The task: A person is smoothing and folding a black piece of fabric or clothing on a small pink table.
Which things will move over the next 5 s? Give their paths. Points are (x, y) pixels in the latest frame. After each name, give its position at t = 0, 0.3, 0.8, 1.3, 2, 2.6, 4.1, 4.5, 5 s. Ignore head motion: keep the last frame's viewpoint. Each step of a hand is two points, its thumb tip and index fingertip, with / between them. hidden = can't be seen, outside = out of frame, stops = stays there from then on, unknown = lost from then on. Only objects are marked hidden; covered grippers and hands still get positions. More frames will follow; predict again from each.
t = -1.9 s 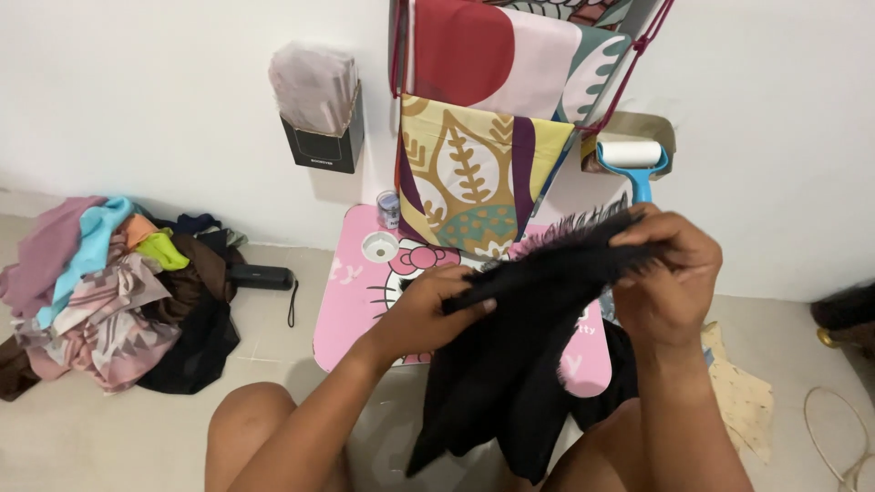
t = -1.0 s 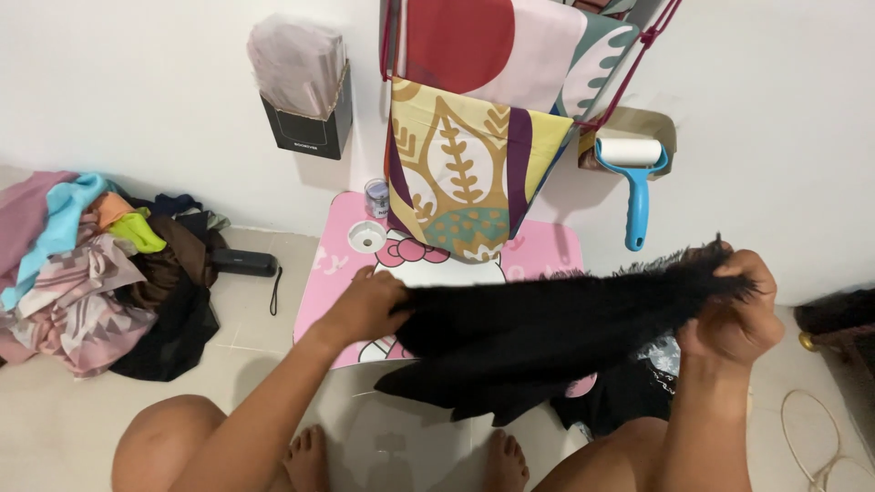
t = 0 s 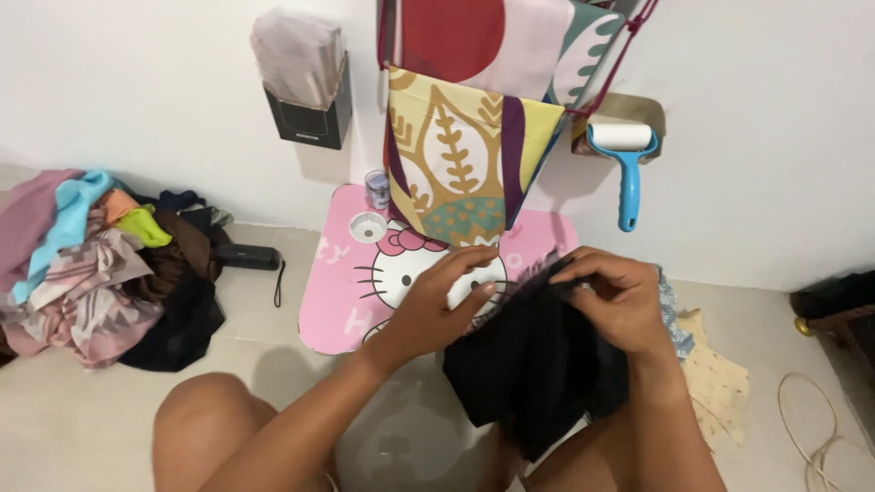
black fringed cloth: (536, 358) (505, 365) (525, 337) (486, 335) (442, 318) (431, 309) (428, 301) (433, 302) (426, 299)
left hand: (490, 289)/(497, 252) (503, 306)/(509, 277) (393, 317)/(407, 302) (287, 272)/(295, 259) (218, 243)/(234, 231) (234, 232)/(251, 223) (220, 218)/(219, 199) (224, 213)/(219, 201) (220, 204)/(206, 201)
right hand: (561, 296)/(559, 283) (523, 304)/(517, 298) (684, 280)/(680, 278) (708, 276)/(714, 258) (671, 260)/(674, 245) (641, 246)/(646, 239) (648, 255)/(653, 249) (674, 264)/(685, 254) (626, 251)/(636, 239)

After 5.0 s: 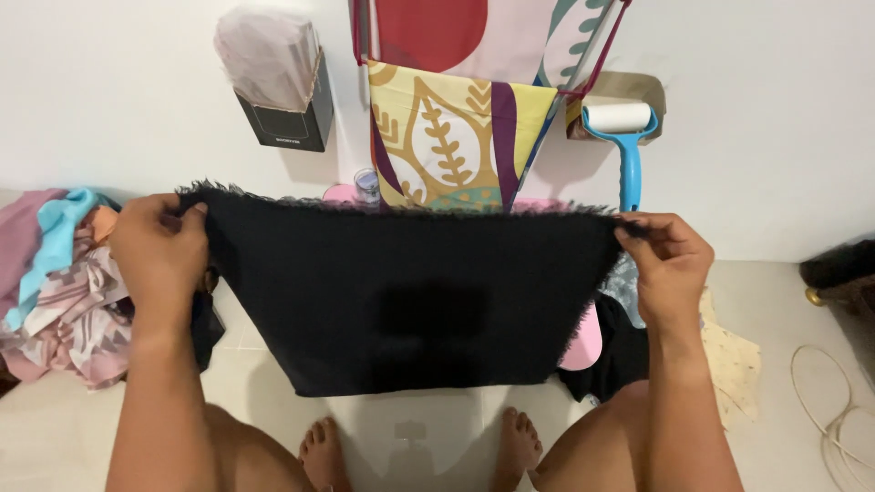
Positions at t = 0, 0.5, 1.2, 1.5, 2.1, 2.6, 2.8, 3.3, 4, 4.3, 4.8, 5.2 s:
black fringed cloth: (417, 298) (408, 338) (410, 317) (377, 298) (337, 289) (363, 279) (379, 285) (380, 286) (380, 292) stops
left hand: (196, 214)/(181, 212) (455, 281)/(451, 218) (414, 223)/(421, 208) (343, 185)/(344, 175) (168, 161)/(167, 159) (116, 207)/(114, 199) (143, 215)/(143, 214) (159, 212)/(157, 205) (167, 213)/(169, 206) stops
right hand: (621, 235)/(631, 221) (472, 263)/(473, 247) (461, 309)/(458, 291) (448, 346)/(456, 335) (470, 320)/(472, 315) (565, 255)/(580, 242) (578, 250)/(603, 228) (580, 251)/(585, 232) (576, 251)/(576, 243) (569, 255)/(575, 252) (575, 258)/(577, 242) (572, 255)/(576, 242)

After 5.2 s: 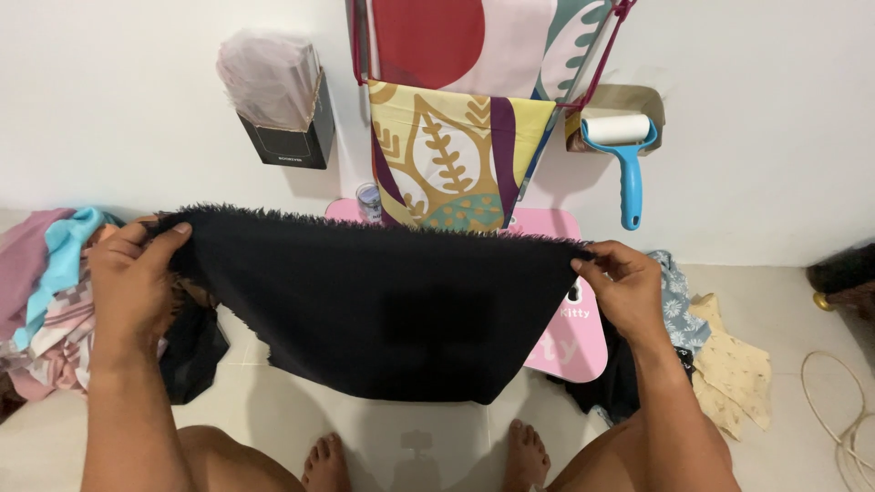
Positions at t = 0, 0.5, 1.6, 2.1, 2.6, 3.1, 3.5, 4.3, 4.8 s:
black fringed cloth: (383, 306) (383, 308) (408, 314) (399, 318) (418, 318) (428, 327) (430, 334) (438, 349) (454, 412)
left hand: (177, 230)/(182, 224) (180, 233)/(182, 221) (184, 246)/(186, 236) (198, 248)/(204, 242) (216, 255)/(220, 260) (239, 287)/(245, 271) (243, 296)/(252, 282) (211, 356)/(231, 331) (192, 439)/(206, 402)
right hand: (576, 267)/(579, 255) (591, 274)/(580, 264) (629, 272)/(638, 258) (602, 281)/(600, 270) (626, 271)/(630, 261) (625, 276)/(630, 265) (636, 280)/(643, 264) (681, 342)/(675, 321) (754, 397)/(762, 392)

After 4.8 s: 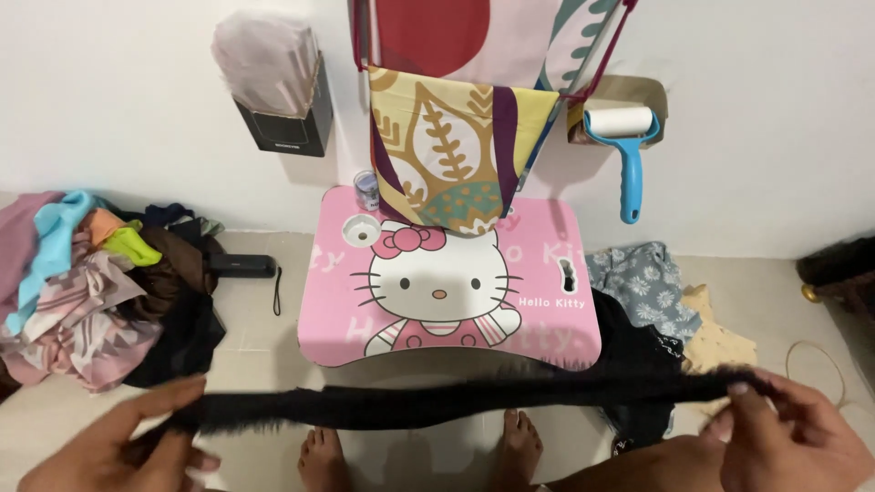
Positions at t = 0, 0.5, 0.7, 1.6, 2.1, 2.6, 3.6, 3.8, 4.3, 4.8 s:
black fringed cloth: (451, 400) (443, 343) (442, 312) (437, 311) (439, 309) (435, 319) (435, 325) stops
left hand: (187, 427)/(200, 390) (328, 259)/(330, 250) (341, 255)/(336, 245) (328, 269)/(325, 257) (322, 248)/(330, 240) (316, 300)/(314, 289) (313, 313)/(314, 300) (310, 309)/(313, 296) (312, 319)/(318, 305) (306, 311)/(305, 292)
right hand: (748, 387)/(756, 382) (573, 257)/(581, 258) (557, 257)/(562, 256) (553, 274)/(562, 271) (554, 260)/(563, 253) (563, 301)/(566, 305) (554, 315)/(562, 307) (558, 316)/(567, 306) (553, 328)/(557, 317) (563, 324)/(571, 309)

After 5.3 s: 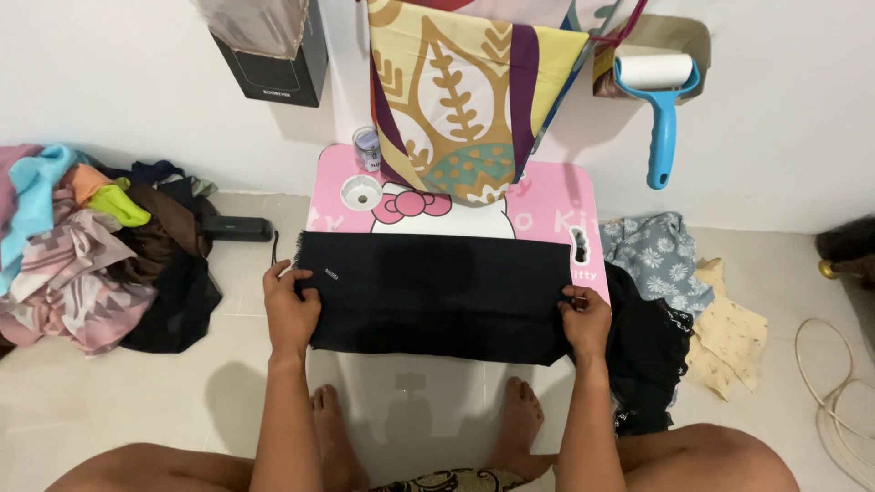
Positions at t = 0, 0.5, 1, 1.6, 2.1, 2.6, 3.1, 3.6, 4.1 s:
left hand: (308, 293)/(311, 278) (369, 253)/(353, 234) (378, 235)/(357, 210) (415, 248)/(398, 218) (365, 240)/(344, 216) (369, 260)/(349, 229) (362, 265)/(343, 231) (354, 281)/(348, 256) (372, 280)/(353, 249)
right hand: (562, 306)/(566, 291) (518, 264)/(520, 242) (515, 245)/(526, 219) (502, 258)/(510, 225) (518, 251)/(526, 221) (519, 277)/(528, 239) (528, 280)/(542, 242) (551, 297)/(552, 265) (568, 268)/(560, 257)

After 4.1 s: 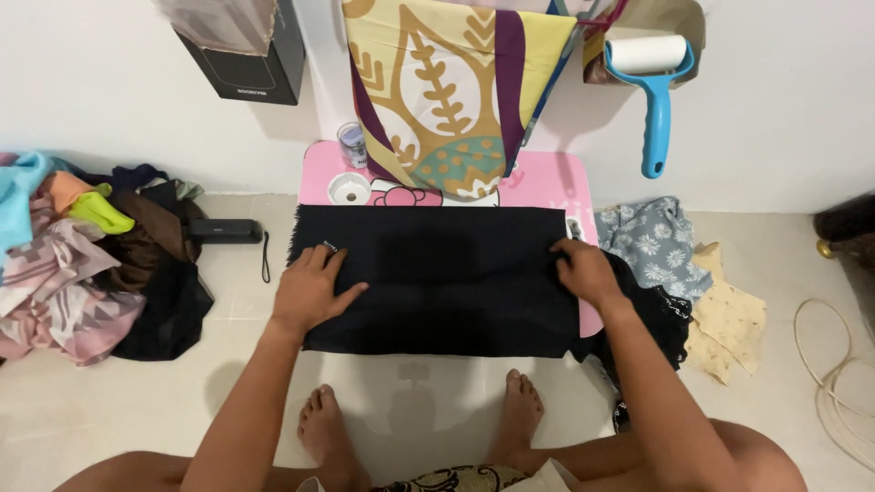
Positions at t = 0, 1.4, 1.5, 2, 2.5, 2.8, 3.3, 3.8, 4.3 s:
left hand: (361, 285)/(341, 254) (303, 253)/(316, 242) (308, 264)/(319, 256) (303, 287)/(317, 272) (293, 288)/(310, 273) (295, 288)/(310, 273) (303, 290)/(311, 274) (297, 293)/(304, 273) (388, 255)/(390, 227)
right hand: (562, 263)/(553, 252) (586, 251)/(579, 241) (582, 261)/(574, 252) (576, 281)/(564, 270) (576, 283)/(562, 273) (575, 283)/(564, 272) (576, 287)/(562, 279) (574, 286)/(561, 280) (460, 252)/(462, 225)

